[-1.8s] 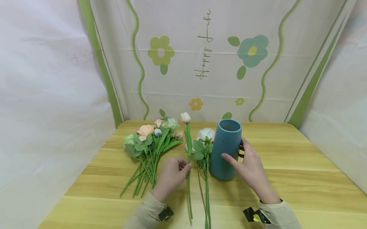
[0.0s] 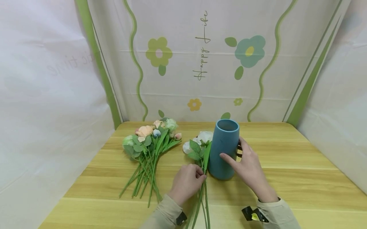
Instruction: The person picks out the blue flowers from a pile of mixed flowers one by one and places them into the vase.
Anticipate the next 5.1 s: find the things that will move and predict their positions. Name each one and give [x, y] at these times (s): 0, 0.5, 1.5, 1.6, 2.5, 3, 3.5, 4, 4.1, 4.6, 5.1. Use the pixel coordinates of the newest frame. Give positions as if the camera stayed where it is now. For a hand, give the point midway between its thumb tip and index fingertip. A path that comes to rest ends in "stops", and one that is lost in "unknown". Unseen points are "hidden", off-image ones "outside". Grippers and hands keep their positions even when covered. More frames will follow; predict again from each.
light blue tulip: [156, 152] [156, 152] [156, 152] [156, 152] [156, 152] [156, 152] [157, 151] [158, 148] [158, 145] [162, 136] [181, 141]
left hand: [205, 178] [204, 178] [188, 167] [182, 164] [150, 171] [151, 174] [150, 172] [150, 169] [151, 167] [162, 158] [178, 165]

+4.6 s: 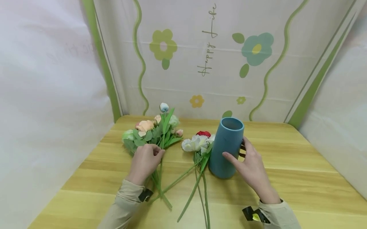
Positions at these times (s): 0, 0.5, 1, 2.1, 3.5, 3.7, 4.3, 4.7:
light blue tulip: [164, 132] [183, 138] [197, 147] [198, 155] stops
left hand: [163, 154] [179, 162] [189, 173] [193, 180] [197, 182] [196, 181] [194, 180] [193, 176]

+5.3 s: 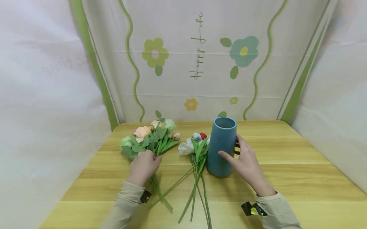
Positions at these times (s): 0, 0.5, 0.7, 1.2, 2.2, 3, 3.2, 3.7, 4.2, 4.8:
peach rose with leaves: [145, 144] [145, 143] [146, 143] [146, 144] [148, 140] [150, 135] [150, 134] [150, 133] [154, 134] [159, 134]
left hand: [157, 163] [152, 167] [153, 168] [153, 170] [147, 168] [152, 160] [152, 159] [154, 156] [157, 158] [161, 159]

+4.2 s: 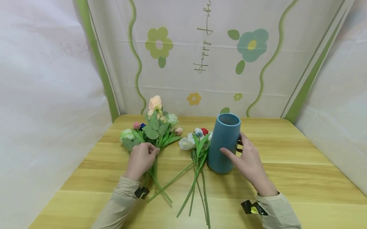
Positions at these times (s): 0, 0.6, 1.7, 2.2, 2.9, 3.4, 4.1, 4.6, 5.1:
peach rose with leaves: [154, 128] [159, 129] [186, 138] [195, 142] [201, 147] stops
left hand: [157, 152] [161, 154] [183, 166] [193, 170] [199, 176] [199, 176] [196, 172] [156, 155] [146, 157]

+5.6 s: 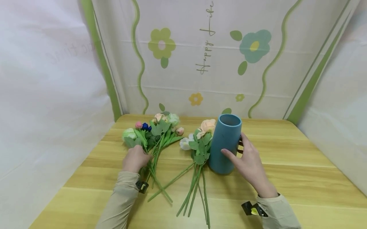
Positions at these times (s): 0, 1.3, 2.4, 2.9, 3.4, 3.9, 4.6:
bright pink tulip: [144, 141] [150, 135] [148, 133] [149, 132] [151, 130] [153, 130] [162, 132]
left hand: [147, 161] [145, 158] [148, 155] [150, 154] [153, 148] [156, 149] [164, 151]

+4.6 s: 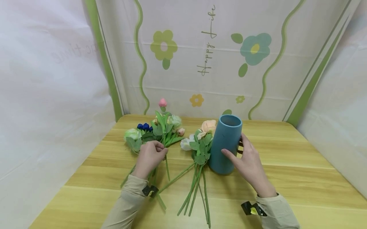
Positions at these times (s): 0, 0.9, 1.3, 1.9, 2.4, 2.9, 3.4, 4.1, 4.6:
bright pink tulip: [164, 132] [187, 132] [196, 134] [207, 143] [206, 149] stops
left hand: [166, 151] [186, 155] [195, 160] [201, 167] [200, 174] [199, 175] [189, 163] [138, 155] [139, 161]

